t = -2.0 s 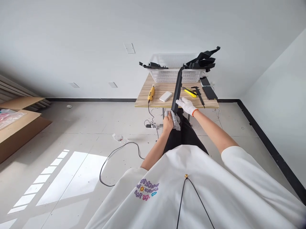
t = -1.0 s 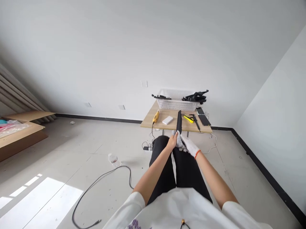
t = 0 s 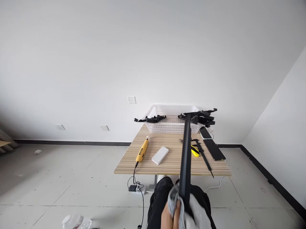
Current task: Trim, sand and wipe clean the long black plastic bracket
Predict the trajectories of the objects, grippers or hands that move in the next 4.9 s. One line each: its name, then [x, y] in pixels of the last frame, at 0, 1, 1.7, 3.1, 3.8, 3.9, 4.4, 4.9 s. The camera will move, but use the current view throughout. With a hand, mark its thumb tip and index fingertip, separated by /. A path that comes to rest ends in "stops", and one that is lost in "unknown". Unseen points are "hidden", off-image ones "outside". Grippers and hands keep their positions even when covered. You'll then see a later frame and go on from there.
long black plastic bracket: [185, 165] [171, 130] [174, 132] [175, 132] [174, 132] [175, 132] [173, 133] [173, 134]
grey cleaning cloth: [176, 204] [173, 156] [174, 158] [176, 161] stops
left hand: [175, 190]/[175, 186] [171, 146]/[173, 149] [173, 146]/[173, 154] [177, 147]/[172, 156] stops
right hand: [181, 201]/[177, 184] [176, 151]/[175, 146] [177, 155]/[179, 158] [177, 159]/[178, 159] stops

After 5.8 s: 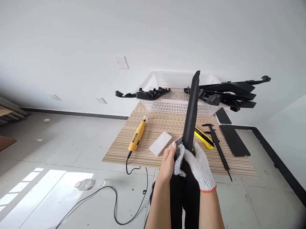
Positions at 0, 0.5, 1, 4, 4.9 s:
long black plastic bracket: [191, 120] [191, 124] [189, 118] [188, 129] [187, 124]
grey cleaning cloth: [179, 160] [140, 162] [194, 157] [184, 136] [180, 139]
left hand: [176, 141]/[183, 140] [105, 161]/[120, 142] [200, 150]/[188, 133] [186, 135]/[185, 130] [187, 141]/[185, 134]
right hand: [181, 147]/[182, 145] [185, 151]/[183, 146] [185, 149]/[181, 142] [192, 160]/[189, 166] [195, 160]/[187, 154]

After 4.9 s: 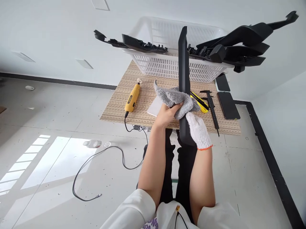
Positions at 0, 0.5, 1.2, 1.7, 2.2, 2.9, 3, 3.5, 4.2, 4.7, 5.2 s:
long black plastic bracket: [185, 86] [175, 87] [180, 86] [177, 87] [179, 81] [176, 82] [177, 82] [178, 83] [184, 90] [178, 81] [180, 101]
grey cleaning cloth: [176, 100] [176, 98] [178, 101] [176, 98] [172, 95] [171, 95] [172, 95] [173, 97] [176, 99] [168, 95] [168, 97]
left hand: [183, 101]/[182, 96] [182, 94]/[179, 92] [187, 102]/[183, 98] [181, 95]/[180, 94] [177, 94]/[174, 92] [179, 94]/[174, 92] [180, 95]/[176, 91] [179, 96]/[175, 93] [182, 99]/[178, 99] [176, 94]/[171, 92] [178, 97]/[170, 94]
right hand: [189, 120]/[182, 116] [185, 122]/[178, 119] [188, 121]/[180, 119] [186, 121]/[179, 117] [186, 120]/[179, 116] [180, 114]/[184, 126] [180, 114]/[185, 126] [180, 114]/[187, 127] [175, 125]/[179, 127] [176, 121]/[178, 118] [169, 142]/[166, 140]

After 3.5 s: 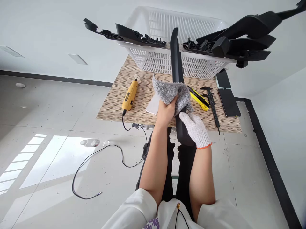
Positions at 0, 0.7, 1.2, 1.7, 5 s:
long black plastic bracket: [178, 79] [184, 86] [178, 77] [180, 99] [138, 127]
grey cleaning cloth: [173, 94] [176, 96] [167, 92] [168, 94] [130, 98]
left hand: [179, 93]/[174, 89] [183, 96]/[178, 96] [176, 90]/[171, 88] [178, 94]/[170, 91] [100, 84]/[113, 90]
right hand: [180, 112]/[187, 125] [175, 123]/[179, 125] [176, 119]/[178, 116] [169, 141]/[166, 139] [163, 170]/[165, 167]

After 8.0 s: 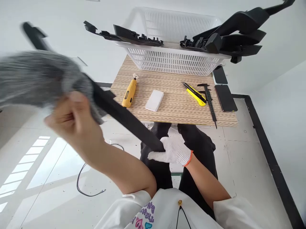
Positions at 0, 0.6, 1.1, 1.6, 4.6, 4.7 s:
long black plastic bracket: [108, 104] [146, 71] [170, 72] [144, 69] [162, 70] [153, 72]
grey cleaning cloth: [48, 80] [151, 96] [155, 86] [140, 66] [178, 97] [171, 96]
left hand: [65, 95]/[73, 124] [159, 103]/[150, 89] [173, 108]/[176, 85] [167, 99]/[149, 62] [162, 90]/[164, 86] [152, 89]/[155, 84]
right hand: [148, 157]/[162, 153] [151, 143]/[160, 142] [162, 132]/[168, 136] [155, 142]/[165, 142] [168, 111]/[168, 99] [165, 119]/[168, 105]

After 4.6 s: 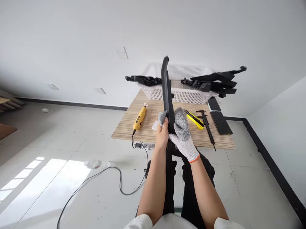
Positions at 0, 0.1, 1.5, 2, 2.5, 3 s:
long black plastic bracket: [168, 103] [161, 105] [181, 95] [136, 118] [153, 107] [173, 110]
grey cleaning cloth: [179, 122] [173, 121] [185, 120] [174, 127] [161, 136] [177, 141]
left hand: [167, 117]/[169, 113] [160, 116]/[162, 112] [186, 130]/[190, 123] unknown
right hand: [171, 134]/[171, 124] [169, 140]/[171, 128] [185, 142]/[186, 144] [160, 176]/[165, 167] [157, 171]/[164, 170] [171, 152]/[174, 152]

